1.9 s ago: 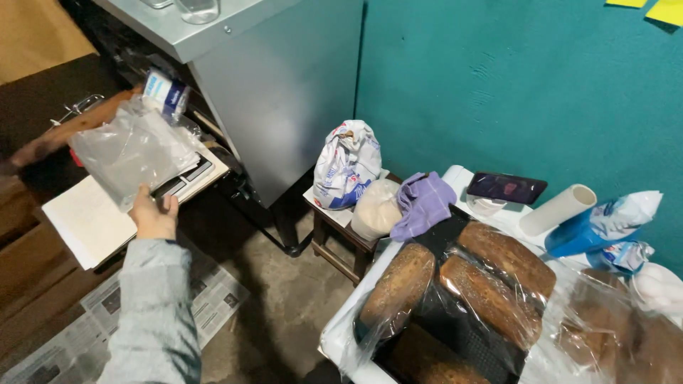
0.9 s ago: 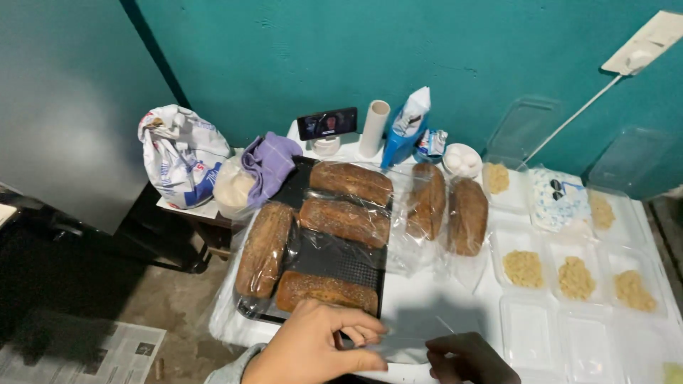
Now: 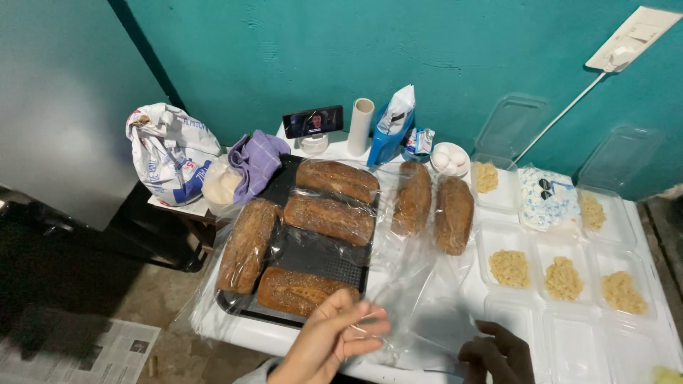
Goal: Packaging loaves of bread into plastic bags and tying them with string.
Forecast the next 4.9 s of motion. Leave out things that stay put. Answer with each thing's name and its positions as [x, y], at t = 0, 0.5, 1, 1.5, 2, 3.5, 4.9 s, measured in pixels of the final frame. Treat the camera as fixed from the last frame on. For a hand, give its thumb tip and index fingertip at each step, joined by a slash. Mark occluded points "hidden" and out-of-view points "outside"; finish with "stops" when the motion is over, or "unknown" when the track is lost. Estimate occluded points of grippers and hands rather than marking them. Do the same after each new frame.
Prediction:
clear plastic bag: [422, 309] [429, 309] [406, 253] [494, 184] [396, 222] [330, 228] [289, 225]
loaf of brown bread: [304, 293] [304, 293] [304, 293] [304, 293] [304, 293] [304, 293] [321, 300]
left hand: [370, 310]/[356, 320] [390, 344]/[392, 323] [341, 301]/[376, 283] [361, 236]/[397, 195] [340, 236]/[372, 193] [256, 241]/[288, 191] [214, 230]/[240, 181]
right hand: [474, 348]/[477, 347] [468, 359]/[458, 338] [446, 308]/[465, 268] [513, 234]/[533, 208] [455, 244]/[444, 199] [415, 267]/[415, 251] [362, 309]/[360, 289]

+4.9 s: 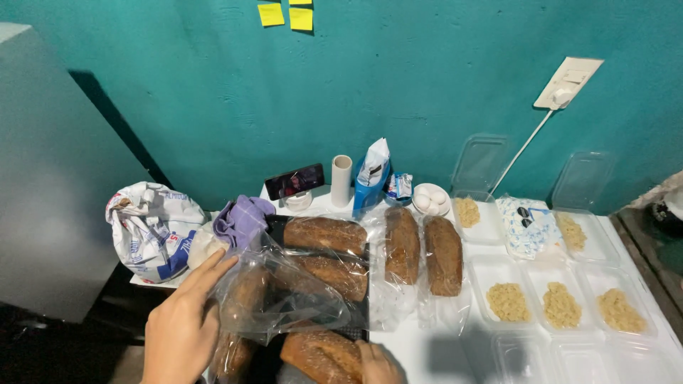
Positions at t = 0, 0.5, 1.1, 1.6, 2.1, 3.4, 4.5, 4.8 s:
clear plastic bag: [283, 293] [318, 311] [310, 335] [324, 340] [336, 346] [326, 369] [321, 358] [327, 359]
loaf of brown bread: [323, 357] [350, 361] [403, 368] [376, 338] [350, 342] [327, 351] [318, 338] [321, 339]
left hand: [209, 311]/[231, 258] [272, 325]/[306, 268] [347, 350]/[367, 305] outside/[421, 357] outside/[437, 382] outside outside outside

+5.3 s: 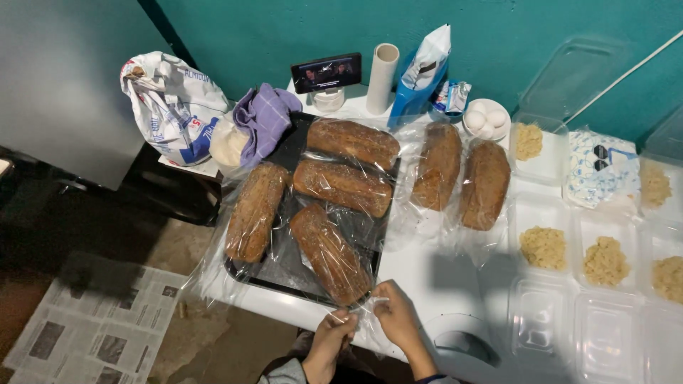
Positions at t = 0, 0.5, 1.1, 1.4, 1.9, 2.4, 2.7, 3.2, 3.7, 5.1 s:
clear plastic bag: [333, 267] [330, 267] [328, 270] [322, 270] [315, 252] [329, 251] stops
loaf of brown bread: [330, 254] [328, 259] [329, 267] [322, 269] [315, 247] [330, 247] [328, 244] stops
bagged loaf of brown bread: [256, 212] [256, 212] [256, 212] [256, 212] [256, 212] [256, 212] [256, 212] [256, 212] [257, 223] [255, 230]
left hand: [354, 320]/[351, 317] [355, 326]/[361, 322] [382, 333]/[377, 327] [389, 338]/[385, 319] [319, 307]/[327, 297] [291, 274]/[295, 259] [290, 275]/[292, 268] [272, 269]/[211, 220] [257, 278]/[224, 266] [239, 297]/[204, 273]
right hand: [376, 309]/[376, 294] [375, 310]/[371, 304] [372, 312]/[370, 309] [372, 304]/[371, 296] [358, 261]/[366, 247] [385, 259]/[384, 258] [387, 262]/[386, 255] [407, 257]/[424, 236] [352, 285]/[360, 261] [229, 293]/[241, 289]

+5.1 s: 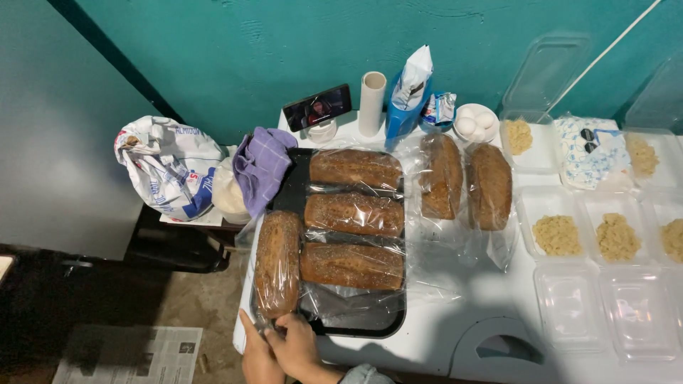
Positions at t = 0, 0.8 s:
left hand: [276, 334]/[236, 316] [272, 326]/[259, 325]
right hand: [266, 333]/[277, 326] [284, 327]/[283, 324]

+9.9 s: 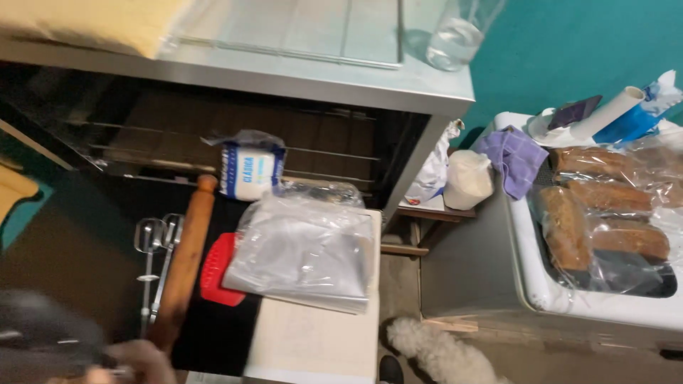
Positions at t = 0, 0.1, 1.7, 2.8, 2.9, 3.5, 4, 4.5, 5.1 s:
black-handled scissors: hidden hidden hidden hidden hidden hidden [593, 168] [636, 165] [667, 221]
spool of tan twine: hidden hidden hidden hidden hidden [498, 182] [578, 188] [635, 188] [659, 242]

